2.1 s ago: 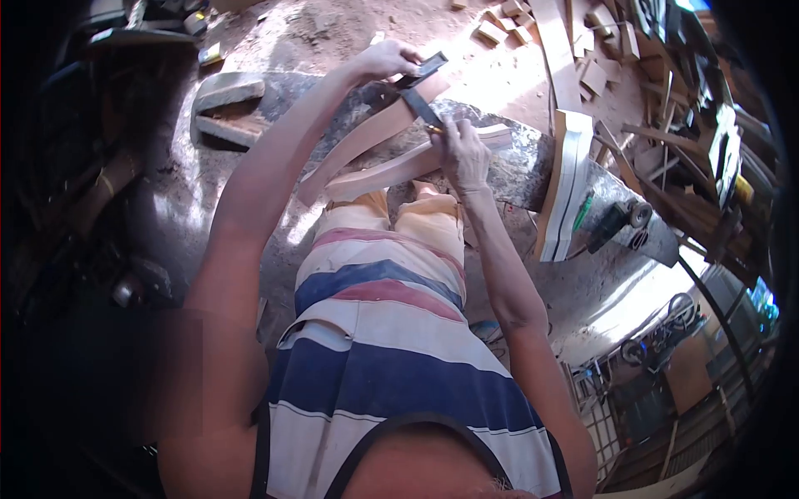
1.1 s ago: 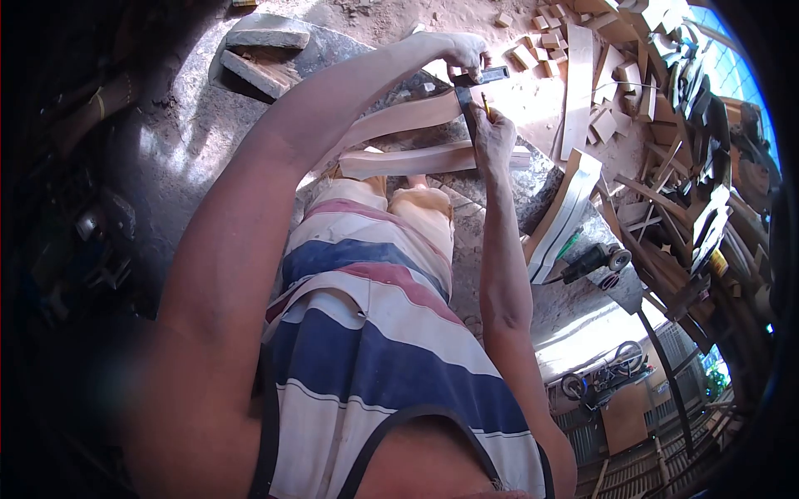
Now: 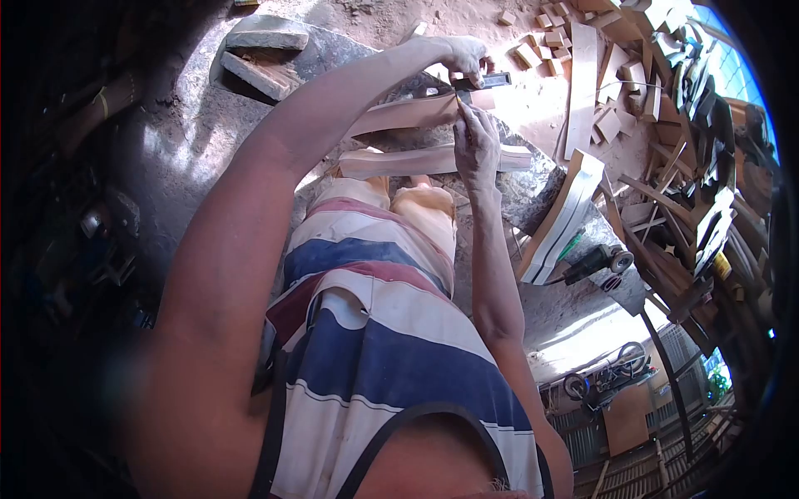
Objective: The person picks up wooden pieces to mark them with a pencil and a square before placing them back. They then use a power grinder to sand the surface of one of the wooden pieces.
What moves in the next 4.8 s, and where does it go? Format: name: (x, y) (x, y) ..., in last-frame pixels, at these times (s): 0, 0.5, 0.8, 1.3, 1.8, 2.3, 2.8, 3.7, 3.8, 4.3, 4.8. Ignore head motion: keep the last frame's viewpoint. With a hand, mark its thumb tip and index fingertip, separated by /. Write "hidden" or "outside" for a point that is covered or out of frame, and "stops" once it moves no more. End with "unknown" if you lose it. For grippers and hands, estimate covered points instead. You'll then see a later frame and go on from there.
metal try square: (464, 96) (465, 97) (464, 96) (465, 95) (465, 116) (350, 95) (339, 76) (350, 71) stops
yellow pencil: (461, 104) (462, 103) (460, 101) (460, 102) (489, 156) (501, 132) (492, 127) (485, 130) (500, 124) (556, 215) (511, 207)
left hand: (480, 88)/(489, 78) (480, 89)/(493, 80) (481, 89)/(493, 81) (481, 89)/(494, 80) (481, 87)/(491, 79) (313, 63)/(315, 65) (301, 101)/(290, 105) (415, 127)/(418, 96) (415, 126)/(418, 95) (431, 187)/(441, 148) (410, 186)/(405, 154)
right hand: (462, 118)/(462, 102) (461, 121)/(463, 105) (458, 119)/(461, 102) (458, 119)/(460, 100) (478, 152)/(479, 139) (499, 128)/(495, 120) (491, 120)/(487, 121) (484, 121)/(480, 122) (502, 118)/(501, 122) (556, 208)/(552, 205) (508, 203)/(503, 185)

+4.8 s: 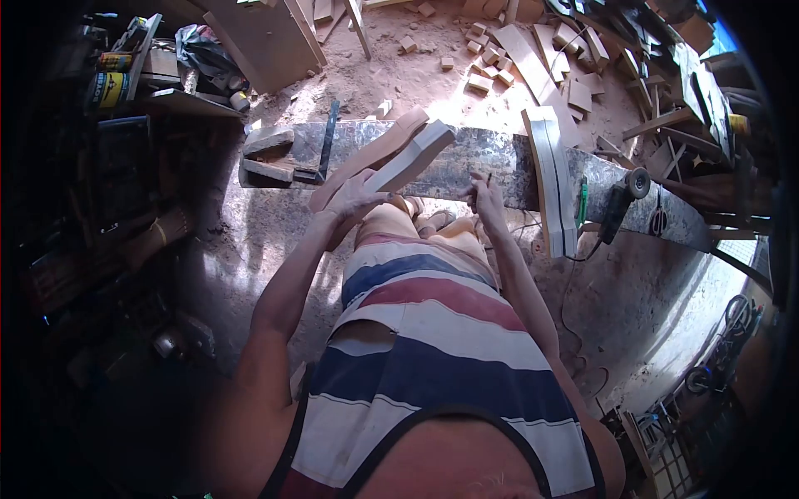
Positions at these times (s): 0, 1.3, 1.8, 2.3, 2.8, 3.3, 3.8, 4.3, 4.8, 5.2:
yellow pencil: (487, 182) (422, 117) (423, 117) (460, 113) (447, 120) stops
curved wooden leg: (366, 157) (378, 160) (378, 165) (348, 144) outside outside outside outside outside outside
curved wooden leg: (392, 173) (372, 152) (371, 158) (342, 137) outside outside outside stops
left hand: (387, 196)/(378, 179) (364, 171)/(357, 157) (358, 181)/(355, 167) (335, 160)/(322, 144) outside outside outside outside outside outside
right hand: (477, 178)/(472, 170) (416, 110)/(421, 112) (417, 111)/(420, 117) (450, 98)/(456, 110) (449, 110)/(452, 118) stops

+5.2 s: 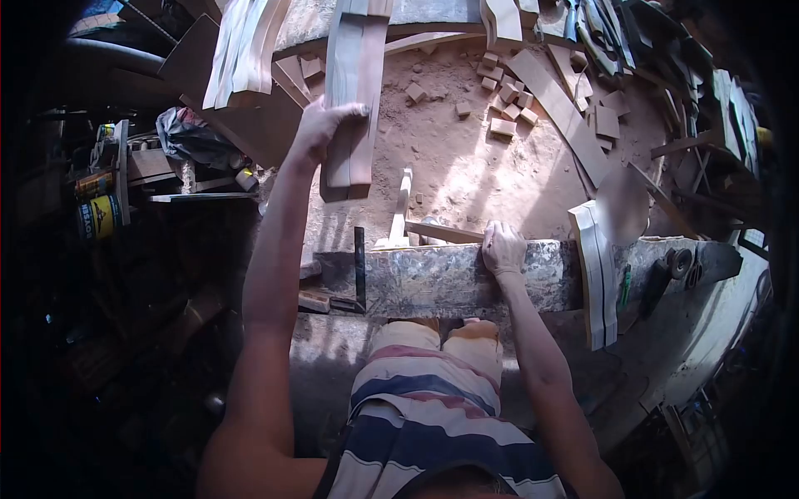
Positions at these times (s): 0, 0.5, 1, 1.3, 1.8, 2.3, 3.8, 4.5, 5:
yellow pencil: (488, 240) (554, 326) (505, 315) (517, 313) (536, 309) hidden (554, 325) hidden hidden
curved wooden leg: (342, 94) (476, 307) (461, 295) (459, 301) (453, 308) (456, 292) (444, 277) (436, 286) (457, 253)
curved wooden leg: (368, 94) (467, 298) (453, 288) (474, 299) (506, 309) (496, 308) (502, 301) stops
left hand: (363, 109)/(356, 102) (446, 326)/(446, 310) (450, 312)/(439, 298) (464, 330)/(457, 311) (496, 333)/(498, 308) (457, 306)/(445, 287) (450, 297)/(434, 275) (443, 307)/(427, 290) (370, 276)/(353, 271)
right hand: (489, 227)/(492, 229) (542, 317)/(550, 303) (487, 319)/(511, 295) (458, 305)/(487, 286) (519, 306)/(526, 294) (520, 302)/(527, 296) (521, 338)/(550, 311) (560, 352)/(556, 354) (518, 347)/(518, 336)

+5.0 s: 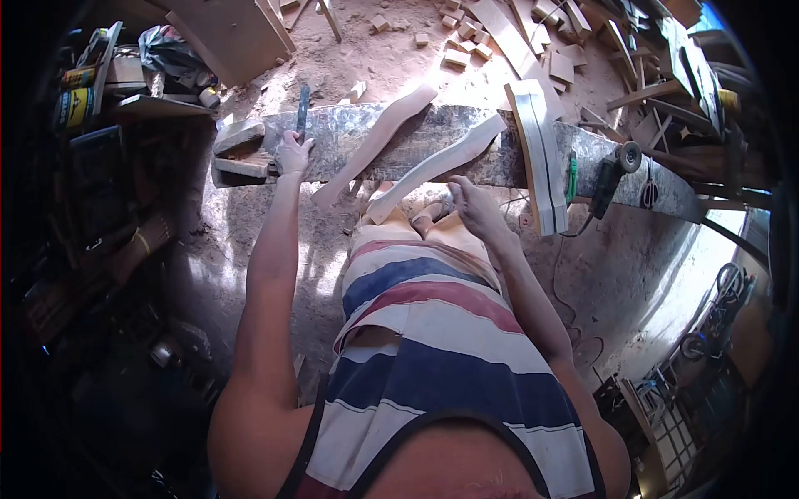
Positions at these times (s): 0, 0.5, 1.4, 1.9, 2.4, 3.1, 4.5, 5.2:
metal try square: (301, 124) (268, 119) (462, 137) (485, 145) (476, 135) (477, 138) (489, 139) (487, 138)
yellow pencil: hidden hidden (537, 185) (523, 164) (517, 141) (513, 138) hidden (492, 141)
left hand: (310, 140)/(294, 135) (274, 124)/(277, 125) (459, 118)/(456, 127) (483, 115)/(483, 112) (479, 121)/(482, 118) (485, 119)/(487, 117) (494, 119)/(499, 116) (494, 121)/(501, 117)
right hand: (453, 185)/(454, 182) (445, 195)/(446, 184) (510, 197)/(515, 194) (493, 171)/(506, 157) (486, 141)/(498, 136) (487, 135)/(493, 139) (515, 144)/(518, 140) (499, 151)/(495, 142)

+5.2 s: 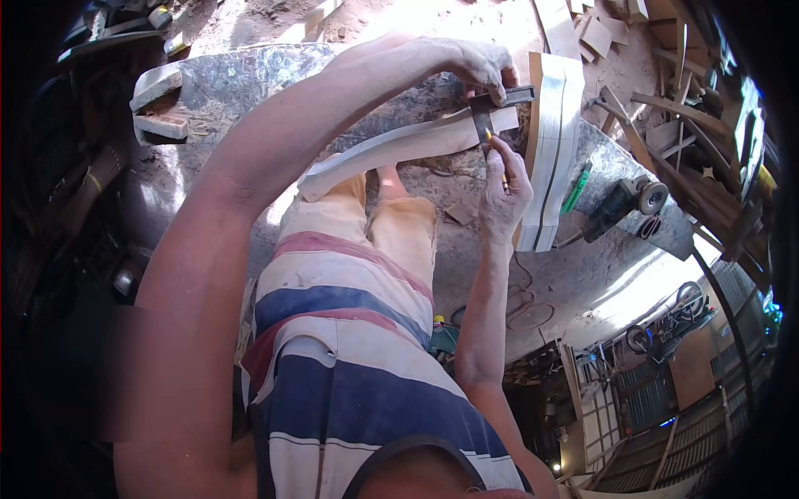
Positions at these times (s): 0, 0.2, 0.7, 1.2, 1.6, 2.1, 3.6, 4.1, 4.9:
metal try square: (483, 125) (483, 121) (484, 127) (416, 50) (312, 30) (366, 45) (376, 31) (377, 30) (370, 27)
yellow pencil: (491, 137) (480, 132) (488, 166) (559, 215) (471, 147) hidden hidden hidden (369, 70)
curved wooden leg: (353, 55) (353, 55) (353, 55) (353, 55) (353, 55) (312, 103) (310, 112) stops
left hand: (502, 105)/(513, 97) (503, 105)/(515, 97) (502, 107)/(515, 101) outside (387, 144)/(416, 132) (403, 106)/(344, 37) (403, 83)/(363, 50) (401, 83)/(365, 49) (394, 77)/(360, 47)
right hand: (496, 157)/(494, 139) (487, 150)/(486, 133) (489, 165)/(488, 153) (555, 200)/(556, 178) (440, 135)/(450, 103) (451, 50)/(448, 32) (437, 35)/(442, 23) (434, 36)/(436, 21) (384, 88)/(379, 66)

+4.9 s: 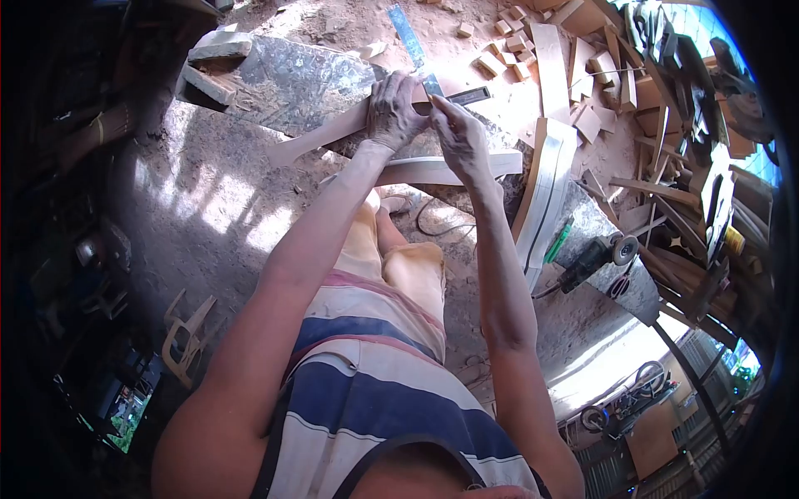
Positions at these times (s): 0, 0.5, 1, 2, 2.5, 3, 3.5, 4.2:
metal try square: (423, 70) (424, 69) (427, 74) (289, 55) stops
yellow pencil: (428, 95) (423, 102) (446, 93) (496, 75) (421, 52) (427, 49) (519, 127) (527, 172)
curved wooden leg: (360, 120) (357, 119) (360, 119) (369, 102) (363, 109) stops
curved wooden leg: (427, 170) (427, 170) (427, 170) (427, 170) (427, 170) (427, 170) (427, 170) (445, 161)
left hand: (439, 109)/(422, 77) (435, 105)/(423, 75) (445, 117)/(422, 73) (344, 93)/(322, 70) (401, 112)/(387, 71) (402, 113)/(388, 75) (461, 170)/(450, 110) (452, 172)/(455, 143)
right hand: (437, 111)/(435, 95) (433, 103)/(430, 92) (483, 91)/(480, 91) (482, 83)/(478, 87) (420, 61)/(421, 57) (427, 56)/(429, 55) (517, 136)/(519, 136) (525, 161)/(519, 160)

